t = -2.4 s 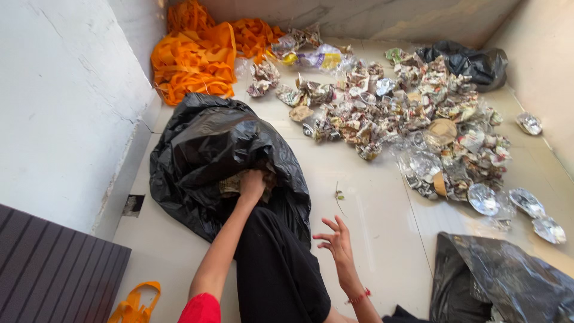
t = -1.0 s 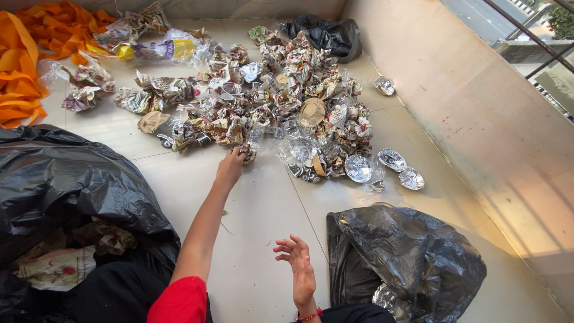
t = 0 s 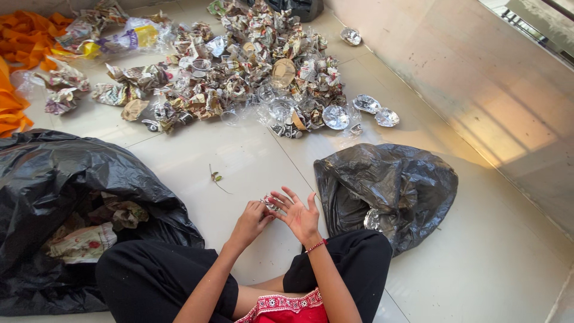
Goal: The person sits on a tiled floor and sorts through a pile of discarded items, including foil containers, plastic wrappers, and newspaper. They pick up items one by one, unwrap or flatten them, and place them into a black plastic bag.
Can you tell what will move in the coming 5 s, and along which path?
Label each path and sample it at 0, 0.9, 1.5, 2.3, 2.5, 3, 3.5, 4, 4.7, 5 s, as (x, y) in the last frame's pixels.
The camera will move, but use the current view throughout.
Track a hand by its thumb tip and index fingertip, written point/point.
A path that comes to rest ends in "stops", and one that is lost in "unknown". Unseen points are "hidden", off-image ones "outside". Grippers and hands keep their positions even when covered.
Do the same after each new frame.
crumpled newspaper piece: (270, 205) (270, 201) (268, 197) (264, 195) (261, 199) (270, 210) (270, 208) (263, 207) (280, 213) (275, 210)
left hand: (271, 217)/(264, 215) (270, 215)/(268, 211) (264, 217)/(270, 200) (263, 203)/(251, 186) (247, 203)/(238, 197) (240, 195)/(238, 200) (245, 204)/(247, 199) (232, 204)/(231, 185) (263, 219)/(269, 208) (259, 223)/(263, 207)
right hand: (315, 191)/(282, 187) (270, 214)/(273, 193) (263, 220)/(279, 188) (284, 201)/(288, 189) (284, 199)/(291, 188) (275, 207)/(286, 191) (278, 205)/(290, 187) (287, 207)/(297, 192) (272, 213)/(280, 194) (279, 205)/(292, 191)

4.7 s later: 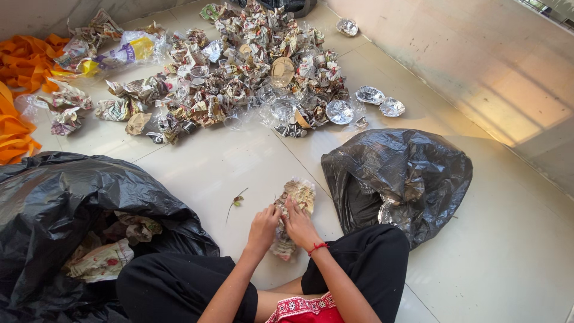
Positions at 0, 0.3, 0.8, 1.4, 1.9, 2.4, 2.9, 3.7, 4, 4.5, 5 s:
crumpled newspaper piece: (291, 215) (286, 214) (292, 216) (287, 212) (281, 206) (284, 207) (287, 216) (294, 211) (289, 218) (280, 217) (267, 215)
left hand: (273, 221)/(278, 210) (270, 225)/(272, 209) (285, 239)/(279, 207) (278, 249)/(273, 206) (276, 229)/(274, 206) (278, 227)/(274, 205) (280, 246)/(277, 206) (290, 228)/(291, 209) (283, 223)/(285, 209) (272, 216)/(273, 207) (264, 213)/(261, 206)
right hand: (281, 215)/(288, 195) (289, 207)/(300, 191) (278, 212)/(281, 197) (276, 223)/(290, 200) (274, 222)/(284, 207) (304, 212)/(319, 199) (289, 209)/(302, 194) (323, 195)/(310, 188) (313, 200)/(301, 194) (310, 200)/(299, 196) (299, 205)/(300, 189)

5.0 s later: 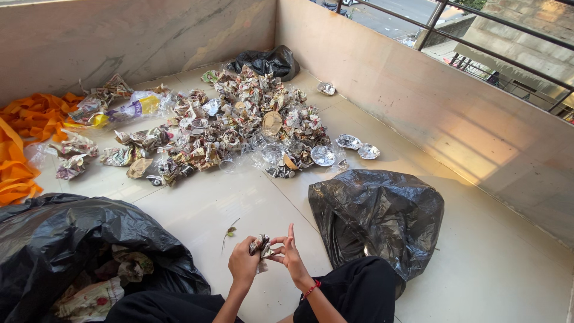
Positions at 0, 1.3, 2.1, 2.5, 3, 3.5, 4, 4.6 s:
crumpled newspaper piece: (262, 251) (274, 243) (122, 281) (122, 256) hidden hidden hidden hidden
clear plastic cup: (231, 167) (231, 167) (231, 167) (231, 167) (231, 167) (235, 162) (253, 186) (287, 239)
left hand: (259, 249)/(256, 243) (279, 251)/(275, 242) (117, 291)/(106, 292) (126, 262)/(103, 239) (205, 238)/(198, 245) (242, 167)/(230, 164) (244, 195)/(245, 196) (289, 251)/(293, 241)
right hand: (292, 237)/(293, 224) (298, 238)/(301, 219) (278, 247)/(278, 228) (273, 252)/(269, 240) (277, 243)/(273, 232) (295, 230)/(288, 229) (303, 218)/(292, 217) (313, 227)/(288, 237)

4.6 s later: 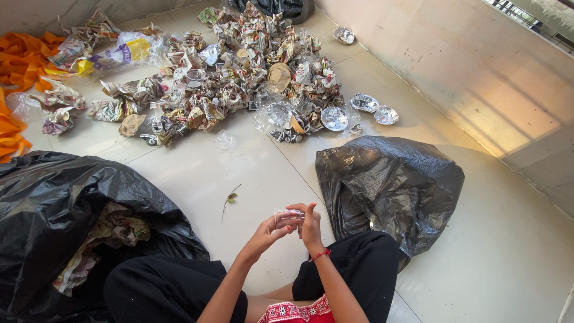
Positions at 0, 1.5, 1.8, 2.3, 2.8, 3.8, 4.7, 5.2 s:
clear plastic cup: (288, 219) (295, 230) (297, 231) (292, 223) (296, 224) (293, 226) (300, 229) (296, 225)
left hand: (289, 228)/(294, 216) (302, 244)/(303, 230) (300, 246)/(304, 230) (296, 232)/(294, 220) (298, 238)/(294, 216) (298, 238)/(298, 227) (299, 261)/(299, 234) (295, 232)/(296, 225)
right hand: (315, 203)/(288, 210) (321, 202)/(294, 216) (321, 199)/(295, 215) (309, 201)/(297, 217) (313, 203)/(297, 201) (314, 204)/(297, 204) (323, 199)/(298, 211) (319, 202)/(293, 204)

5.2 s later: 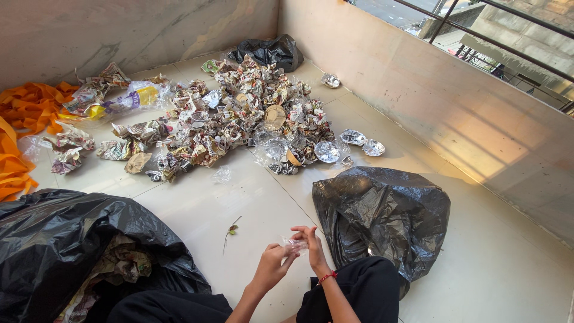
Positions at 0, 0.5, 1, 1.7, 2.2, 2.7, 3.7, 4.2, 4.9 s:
clear plastic cup: (295, 246) (292, 253) (292, 254) (287, 252) (287, 250) (284, 250) (285, 254) stops
right hand: (317, 227)/(292, 231) (316, 225)/(286, 233) (317, 223)/(288, 224) (307, 223)/(283, 232) (311, 229)/(286, 233) (308, 231)/(288, 230) (303, 235)/(303, 221) (300, 234)/(300, 222) (303, 237)/(289, 251)

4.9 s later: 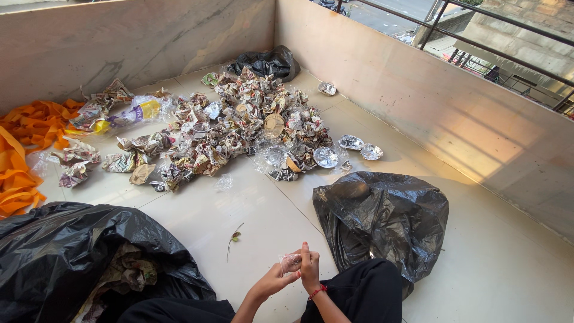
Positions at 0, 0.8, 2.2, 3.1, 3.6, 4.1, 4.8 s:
clear plastic cup: (291, 263) (292, 257) (290, 257) (294, 257) (275, 264) (277, 257) (290, 263)
left hand: (301, 273)/(302, 257) (300, 265)/(303, 250) (289, 255)/(299, 250) (296, 258)/(301, 260) (286, 261)/(274, 268) (285, 260)/(281, 260) (291, 270)/(291, 262)
right hand: (305, 244)/(293, 259) (318, 231)/(286, 236) (308, 234)/(285, 243) (312, 236)/(298, 254) (375, 208)/(367, 202) (362, 213)/(354, 212) (372, 215)/(386, 209)

